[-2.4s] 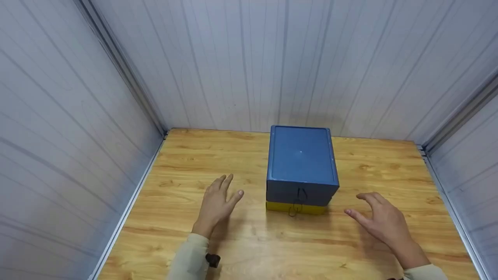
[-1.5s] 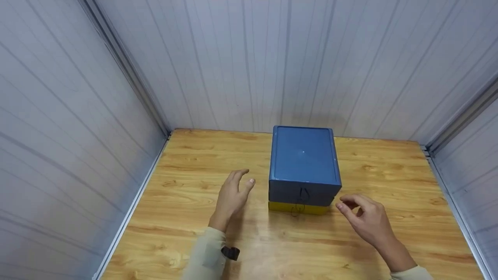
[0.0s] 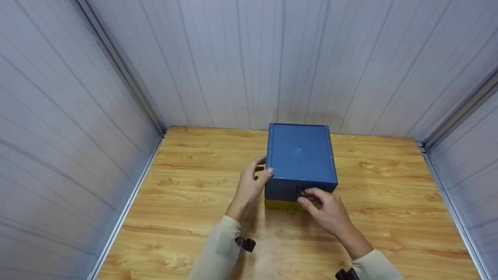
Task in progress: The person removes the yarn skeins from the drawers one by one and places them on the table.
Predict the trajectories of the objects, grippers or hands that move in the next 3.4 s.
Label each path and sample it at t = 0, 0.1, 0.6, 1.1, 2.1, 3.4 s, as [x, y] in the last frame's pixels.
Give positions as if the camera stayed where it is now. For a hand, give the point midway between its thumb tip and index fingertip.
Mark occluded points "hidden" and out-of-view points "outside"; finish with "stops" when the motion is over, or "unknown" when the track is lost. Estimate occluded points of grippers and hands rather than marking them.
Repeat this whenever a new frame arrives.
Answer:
blue plastic drawer: [298, 191] [298, 191] [299, 190] [301, 192] [303, 202] [303, 211]
right hand: [297, 196] [296, 196] [297, 199] [297, 206] [300, 228] [301, 249]

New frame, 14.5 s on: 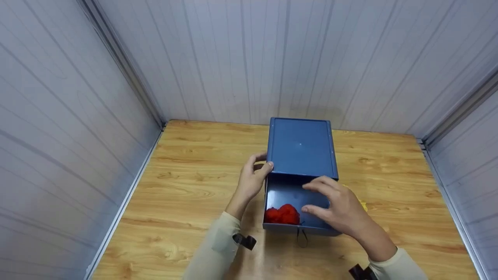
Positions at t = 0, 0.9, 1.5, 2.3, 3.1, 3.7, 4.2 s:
red yarn skein: [282, 215] [282, 215] [283, 215] [288, 210] [301, 199] [320, 191] [335, 186]
right hand: [300, 198] [282, 211] [284, 211] [290, 205] [306, 196] [326, 190] [342, 185]

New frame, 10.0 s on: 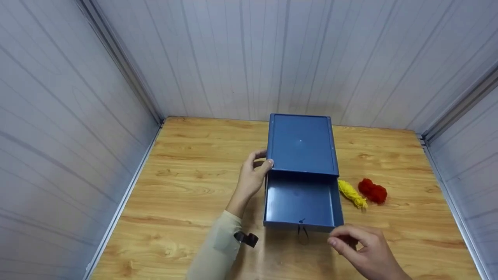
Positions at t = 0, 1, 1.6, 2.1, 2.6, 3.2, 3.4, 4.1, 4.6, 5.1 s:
blue plastic drawer: [303, 202] [303, 202] [302, 202] [302, 198] [302, 193] [302, 189] [301, 186] stops
right hand: [328, 238] [304, 248] [298, 241] [297, 231] [296, 218] [296, 205] [296, 200] [297, 188] [298, 193] [297, 198]

